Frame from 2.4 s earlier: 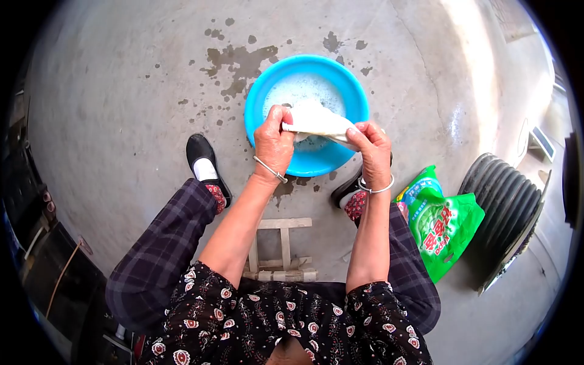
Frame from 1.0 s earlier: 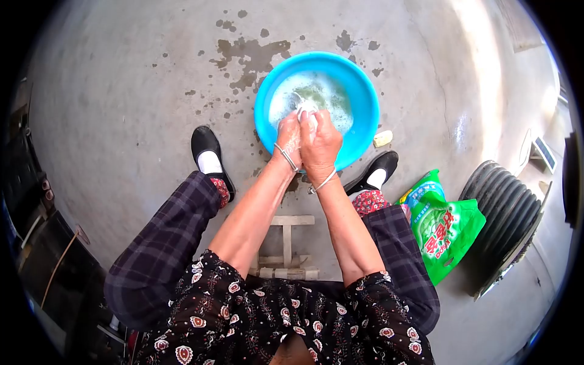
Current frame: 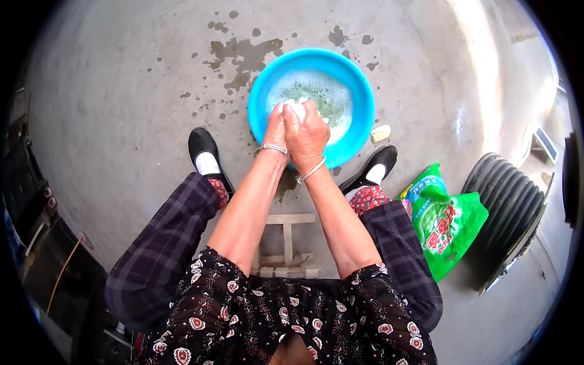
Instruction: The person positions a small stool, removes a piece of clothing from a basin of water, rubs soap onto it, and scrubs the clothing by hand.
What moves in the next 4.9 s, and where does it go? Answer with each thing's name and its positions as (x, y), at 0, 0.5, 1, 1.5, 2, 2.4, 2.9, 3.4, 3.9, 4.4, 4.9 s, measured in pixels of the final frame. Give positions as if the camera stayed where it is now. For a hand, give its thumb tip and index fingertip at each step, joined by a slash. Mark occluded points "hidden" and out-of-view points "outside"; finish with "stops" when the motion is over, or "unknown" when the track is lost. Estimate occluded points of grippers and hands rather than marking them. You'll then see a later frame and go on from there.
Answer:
white cloth garment: (296, 110) (308, 129) (318, 121) (305, 125) (307, 121) (291, 120) (302, 134) (292, 116) (304, 133) (306, 118) (296, 129)
left hand: (292, 99)/(301, 103) (298, 106)/(300, 101) (298, 123)/(296, 119) (298, 103)/(306, 111) (295, 102)/(296, 107) (287, 98)/(297, 103) (296, 108)/(302, 110) (291, 98)/(297, 100) (298, 107)/(306, 112) (289, 105)/(289, 108) (287, 101)/(298, 100)
right hand: (290, 108)/(300, 109) (323, 93)/(322, 103) (346, 97)/(336, 98) (299, 117)/(308, 118) (320, 92)/(328, 95) (278, 121)/(289, 122) (305, 97)/(311, 102) (287, 113)/(295, 114) (312, 97)/(317, 104) (318, 94)/(328, 89) (299, 102)/(298, 99)

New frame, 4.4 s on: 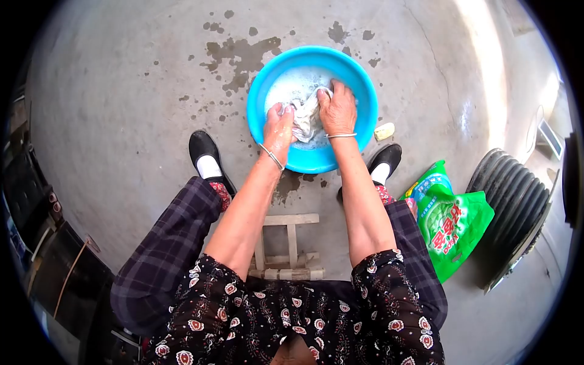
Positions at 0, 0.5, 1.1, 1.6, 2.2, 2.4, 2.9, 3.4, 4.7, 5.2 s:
white cloth garment: (307, 119) (296, 131) (295, 112) (302, 140) (312, 186) (313, 278) (303, 331) (288, 335) (230, 219) (286, 269)
yellow soap bar: (384, 131) (384, 131) (384, 131) (384, 131) (384, 131) (384, 131) (384, 131) (384, 131) (388, 128) (457, 181)
left hand: (289, 105)/(290, 109) (286, 102)/(297, 100) (280, 101)/(311, 104) (290, 115)/(300, 118) (284, 147)/(277, 130) (275, 258)/(256, 243) (286, 335)/(287, 326) (268, 333)/(278, 338) (171, 250)/(200, 199) (216, 288)/(274, 208)
right hand: (319, 93)/(328, 88) (298, 103)/(298, 100) (273, 140)/(280, 121) (286, 120)/(292, 124) (342, 185)/(340, 171) (339, 274)/(334, 252) (305, 337)/(307, 323) (291, 328)/(301, 336) (382, 127)/(396, 133) (456, 195)/(464, 148)

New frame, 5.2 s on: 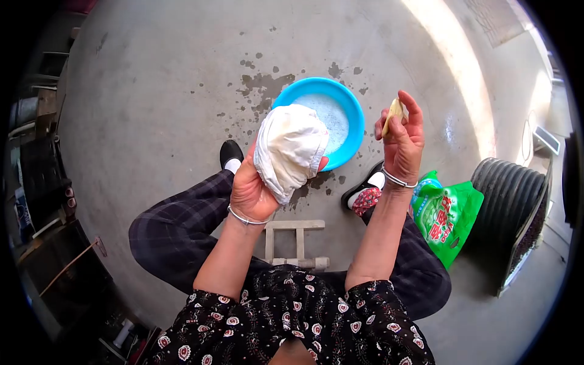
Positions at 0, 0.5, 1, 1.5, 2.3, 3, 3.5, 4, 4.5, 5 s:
white cloth garment: (290, 149) (302, 182) (254, 210) (306, 218) (299, 233) (280, 206) (307, 220) (287, 248) (295, 237) (321, 204)
yellow soap bar: (393, 115) hidden hidden hidden hidden (310, 245) hidden hidden hidden hidden
left hand: (251, 143)/(286, 118) (219, 189)/(288, 163) (220, 201)/(285, 185) (223, 205)/(282, 191) (233, 222)/(320, 197) (193, 206)/(286, 169) (237, 208)/(306, 191) (257, 202)/(306, 185) (255, 200)/(313, 188) (255, 185)/(294, 178)
right hand: (392, 120)/(394, 98) (252, 214)/(250, 184) (244, 215)/(242, 202) (241, 239)/(248, 227) (312, 149)/(317, 143) (290, 242)/(294, 234) (228, 218)/(239, 211) (251, 197)/(258, 190) (311, 154)/(316, 136) (255, 216)/(248, 210)

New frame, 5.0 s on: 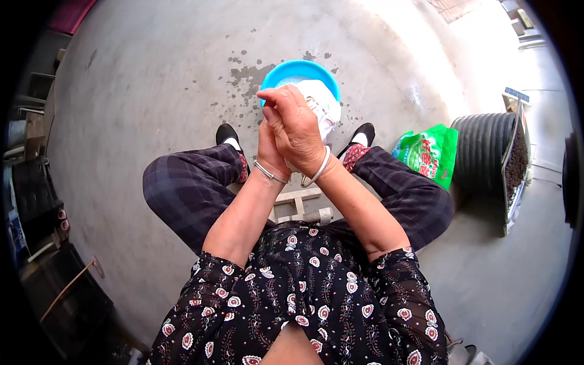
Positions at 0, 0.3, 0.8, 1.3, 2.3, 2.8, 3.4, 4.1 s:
white cloth garment: (318, 106) (293, 102) (271, 94) (256, 90) (301, 126) (285, 131) (290, 117) (291, 104)
yellow soap bar: hidden hidden (306, 149) hidden hidden (314, 104) (317, 76) (304, 157)
left hand: (268, 99)/(297, 88) (254, 85)/(293, 75) (231, 76)/(267, 63) (216, 70)/(247, 58) (255, 98)/(291, 86) (258, 93)/(301, 89) (267, 100)/(290, 86) (259, 92)/(296, 81)
right hand: (274, 102)/(271, 91) (293, 159)/(301, 148) (289, 147)/(290, 143) (293, 128)/(295, 130) (263, 111)/(263, 95) (285, 110)/(299, 103) (292, 78)/(290, 70) (289, 158)/(298, 146)

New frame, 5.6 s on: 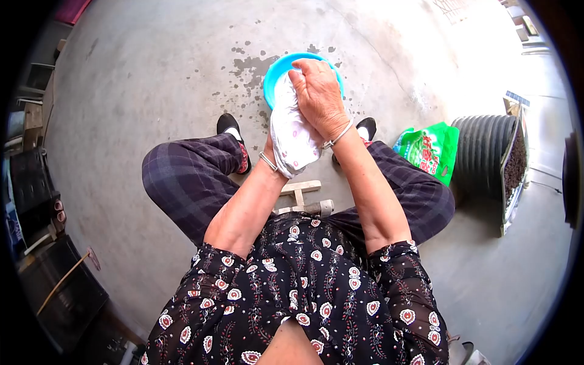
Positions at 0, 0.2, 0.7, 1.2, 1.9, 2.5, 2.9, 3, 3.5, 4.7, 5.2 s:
white cloth garment: (292, 128) (287, 129) (302, 103) (285, 101) (265, 86) (267, 80) (266, 83) (289, 95) (282, 99) (293, 110) (292, 109)
yellow soap bar: hidden hidden (361, 113) (341, 120) (310, 132) (344, 123) (294, 87) (222, 126) hidden hidden hidden
left hand: (288, 90)/(318, 79) (284, 96)/(306, 83) (278, 82)/(310, 69) (265, 84)/(287, 70) (237, 74)/(268, 55) (224, 66)/(260, 44) (256, 79)/(283, 67) (254, 84)/(283, 71) (262, 80)/(292, 68) (291, 88)/(314, 74) (315, 97)/(326, 77)
right hand: (286, 79)/(291, 67) (286, 85)/(289, 71) (340, 104)/(342, 104) (267, 177)/(275, 166) (286, 128)/(293, 126) (340, 93)/(337, 99) (265, 88)/(270, 91) (225, 129)/(229, 124) (318, 80)/(310, 70) (309, 66)/(311, 58) (326, 66)/(326, 73)

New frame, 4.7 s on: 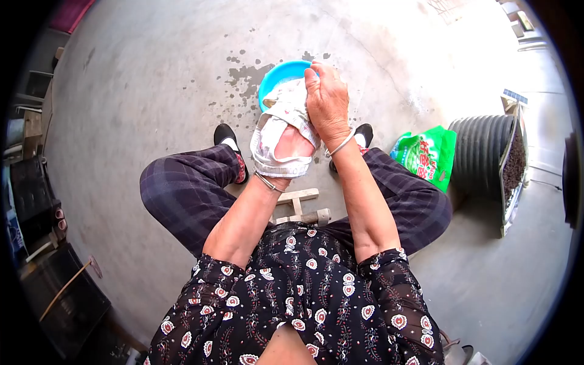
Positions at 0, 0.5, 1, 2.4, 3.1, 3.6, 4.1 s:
white cloth garment: (285, 123) (285, 122) (284, 120) (270, 130) (283, 117) (292, 122) (307, 133)
yellow soap bar: hidden hidden (319, 107) hidden (346, 136) (347, 138) (350, 143)
left hand: (282, 101)/(305, 86) (306, 110)/(317, 89) (288, 97)/(309, 90) (297, 121)/(297, 108) (288, 107)/(295, 98) (301, 124)/(307, 110) (288, 113)/(310, 123)
right hand: (299, 79)/(302, 70) (318, 77)/(319, 83) (323, 91)/(325, 91) (304, 101)/(295, 106) (353, 128)/(350, 129) (316, 90)/(288, 91) (320, 91)/(323, 98)

